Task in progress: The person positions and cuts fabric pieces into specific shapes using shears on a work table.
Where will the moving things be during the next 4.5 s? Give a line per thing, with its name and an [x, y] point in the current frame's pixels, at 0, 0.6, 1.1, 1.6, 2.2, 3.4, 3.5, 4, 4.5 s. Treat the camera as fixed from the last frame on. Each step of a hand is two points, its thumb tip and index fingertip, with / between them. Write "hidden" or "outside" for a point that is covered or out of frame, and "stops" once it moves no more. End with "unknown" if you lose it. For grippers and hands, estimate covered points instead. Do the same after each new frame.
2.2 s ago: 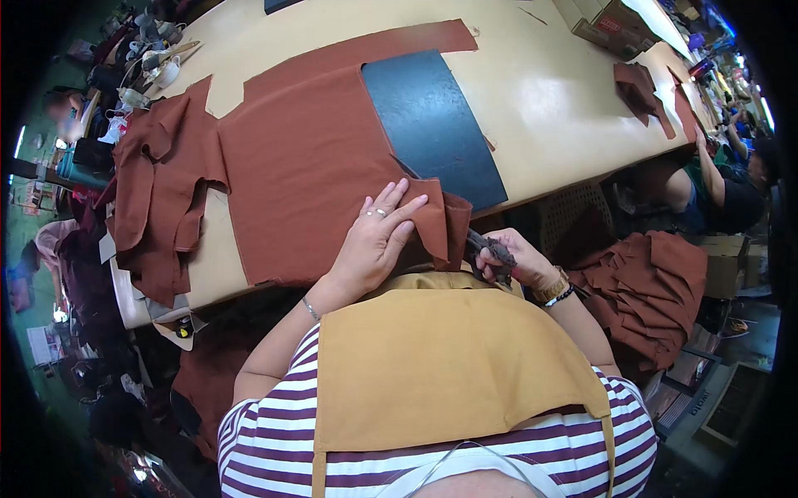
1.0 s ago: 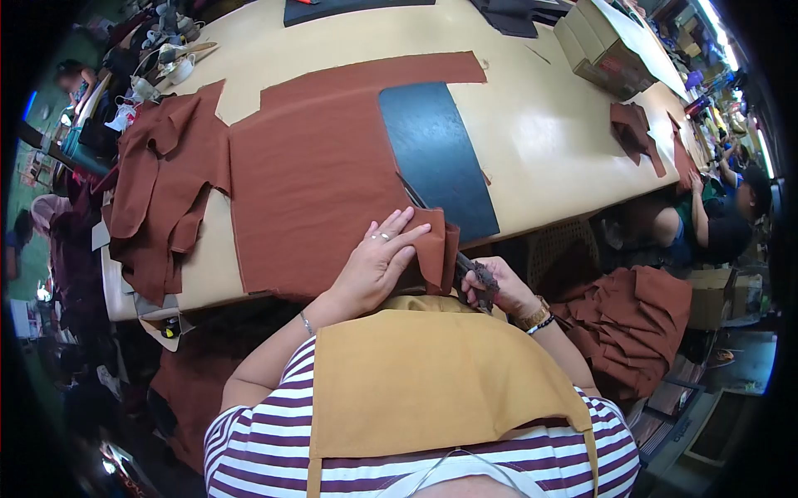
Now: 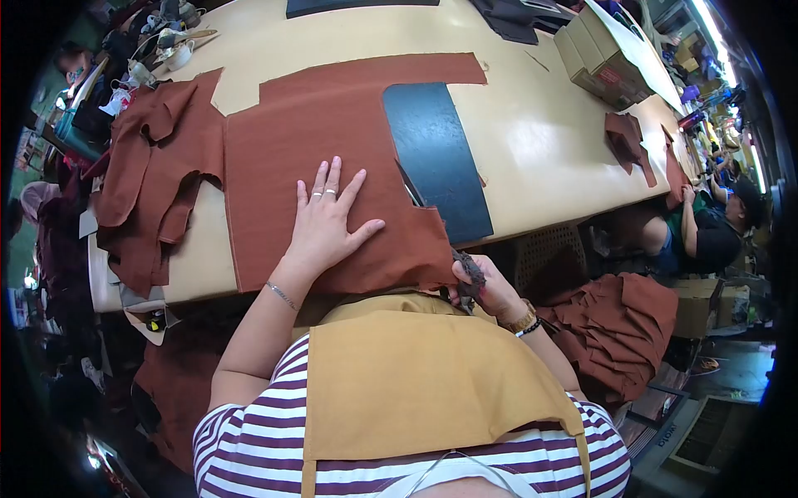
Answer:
large metal shears: [461, 261] [446, 241] [436, 230] [435, 238] [436, 233] [441, 234] stops
rust-brown fabric panel: [322, 166] [323, 157] [327, 162] [327, 159] [327, 156] hidden hidden [346, 176] [353, 190]
right hand: [453, 263]/[450, 278] [443, 258]/[449, 278] [441, 253]/[442, 272] [439, 255]/[439, 275] [436, 251]/[435, 272] [442, 252]/[439, 271] stops

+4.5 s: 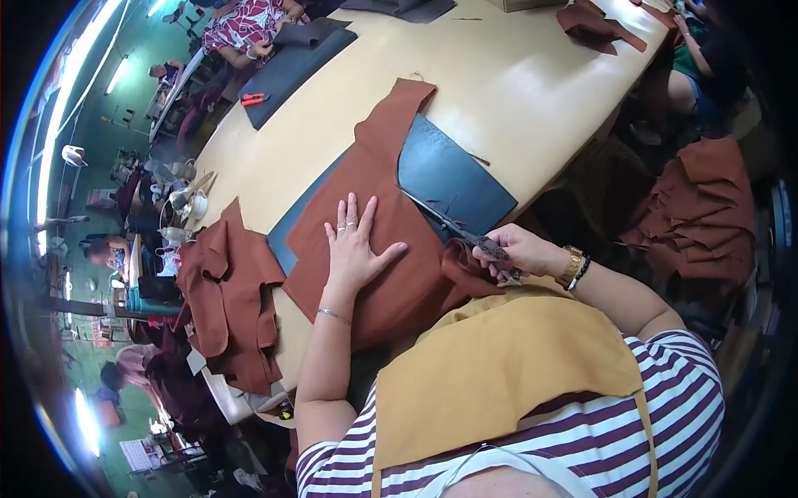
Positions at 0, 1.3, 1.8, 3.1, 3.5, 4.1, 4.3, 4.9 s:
rust-brown fabric panel: [380, 237] [393, 236] [397, 240] hidden hidden [400, 247] [399, 250] [398, 254]
left hand: [406, 250]/[372, 200] [403, 233]/[373, 181] [407, 232]/[372, 194] unknown

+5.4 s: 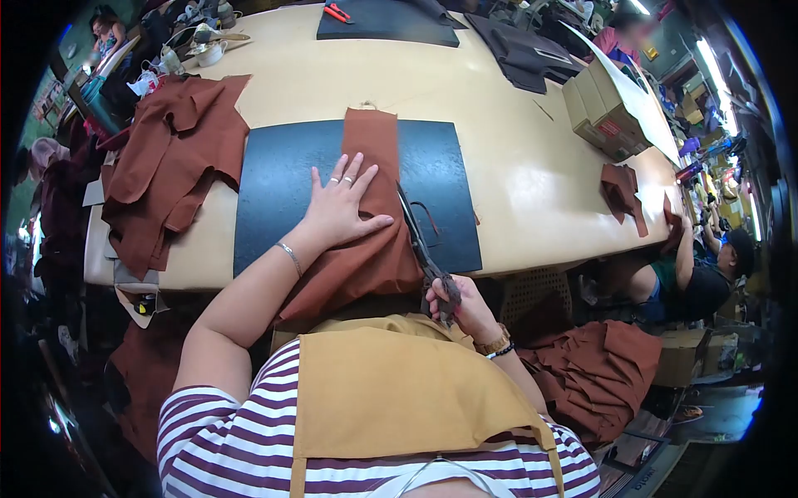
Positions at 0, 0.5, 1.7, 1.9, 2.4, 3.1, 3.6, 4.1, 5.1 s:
large metal shears: [424, 254] [422, 256] [425, 257] [425, 257] [432, 249] [514, 206] [535, 191] stops
rust-brown fabric panel: [364, 239] [372, 241] [378, 244] [380, 242] [384, 237] [184, 179] [225, 137] stops
right hand: [433, 283]/[429, 291] [430, 284]/[426, 296] [429, 281]/[423, 290] [429, 282]/[422, 293] [435, 275]/[428, 286] [513, 223]/[506, 235] [486, 201]/[504, 186] [542, 341]/[547, 338] [642, 333]/[648, 345]

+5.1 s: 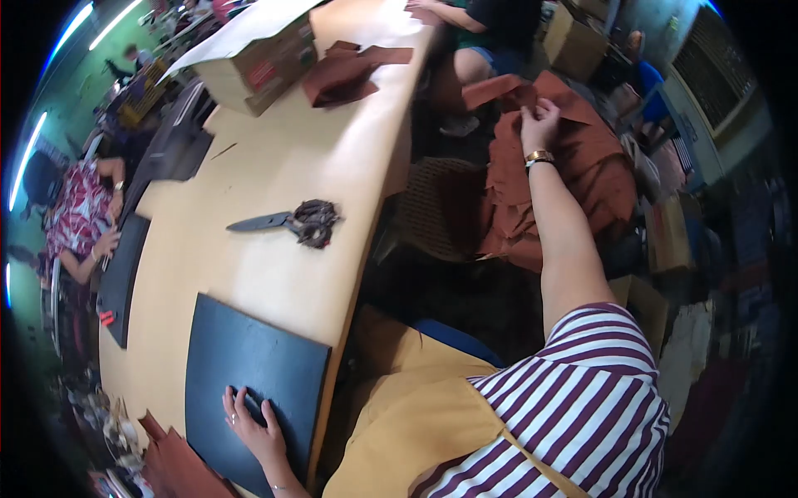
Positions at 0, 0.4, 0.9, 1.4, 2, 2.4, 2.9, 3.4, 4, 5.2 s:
rust-brown fabric panel: [549, 124] [218, 213] [202, 431] [209, 421] [182, 399] [123, 414] [255, 414] [230, 403] [222, 408] [232, 446]
left hand: [263, 404]/[243, 390] [252, 407]/[229, 397] outside outside [275, 364]/[228, 354] outside [249, 446]/[219, 436] [206, 429]/[185, 422] [234, 421]/[206, 413] [203, 471]/[187, 455]
right hand: [523, 107]/[543, 102] [261, 220]/[253, 217] [263, 404]/[248, 396] [259, 386]/[244, 376] [185, 378]/[164, 356] [86, 398]/[71, 376] [208, 336]/[190, 309] unknown

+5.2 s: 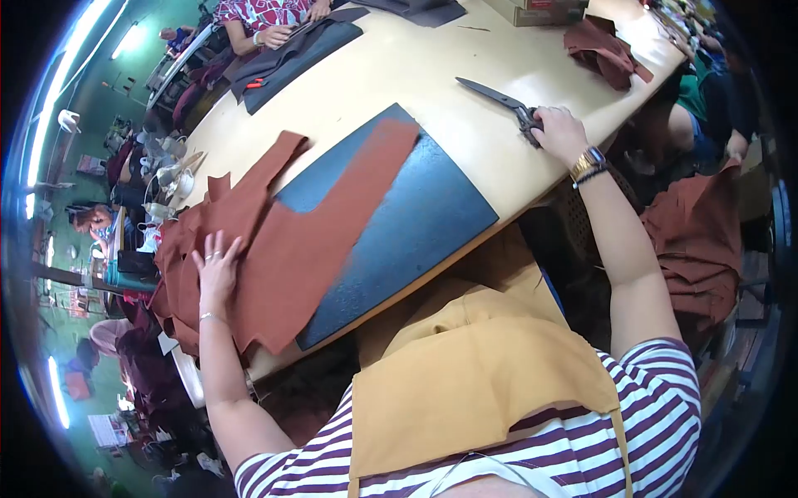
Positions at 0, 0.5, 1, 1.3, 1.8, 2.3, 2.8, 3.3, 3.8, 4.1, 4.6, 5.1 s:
large metal shears: [514, 108] [513, 144] [475, 237] [476, 235] [481, 238] [478, 236] [477, 236] [473, 236] [471, 228] [507, 203] [521, 182] [478, 237]
rust-brown fabric panel: [287, 255] [264, 257] [262, 262] [261, 266] [262, 264] [263, 261] [262, 262] [261, 266] [261, 265] [257, 261] [355, 168] [291, 201]
left hand: [240, 255]/[239, 231] [388, 187]/[379, 164] [409, 237]/[401, 203] [413, 245]/[401, 206] [418, 255]/[407, 210] [421, 261]/[410, 212] [423, 267]/[413, 216] [424, 268]/[414, 217] [426, 270]/[414, 218] [322, 254]/[288, 240] [386, 198]/[379, 164] [328, 254]/[301, 210]
right hand: [536, 130]/[539, 119] [528, 160]/[525, 174] [502, 257]/[500, 268] [494, 258]/[499, 265] [499, 261]/[503, 267] [495, 263]/[498, 268] [489, 255]/[491, 264] [486, 254]/[488, 264] [485, 251]/[486, 258] [537, 207]/[513, 235] [547, 196]/[526, 218] [503, 256]/[506, 262]

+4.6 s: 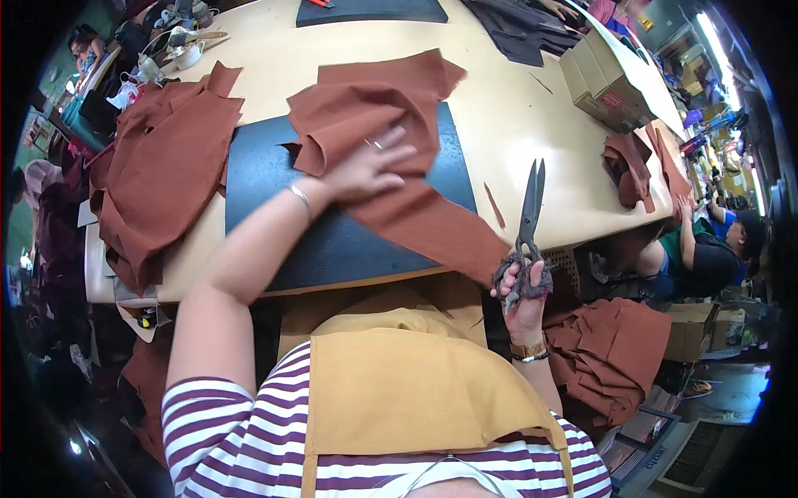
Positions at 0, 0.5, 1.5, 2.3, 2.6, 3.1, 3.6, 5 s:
large metal shears: [526, 239] [466, 266] [440, 275] [446, 277] [441, 275] [438, 275] [433, 271] [423, 273]
rust-brown fabric panel: [380, 137] [303, 132] [318, 163] hidden hidden hidden [324, 156] [315, 164]
left hand: [393, 183]/[404, 147] [310, 207]/[307, 147] [371, 304]/[380, 270] unknown
right hand: [543, 263]/[513, 270] [484, 294]/[480, 300] [456, 296]/[458, 303] [467, 307]/[472, 309] [463, 297]/[466, 301] [455, 296]/[462, 300] [451, 296]/[458, 302] [443, 297]/[449, 306]

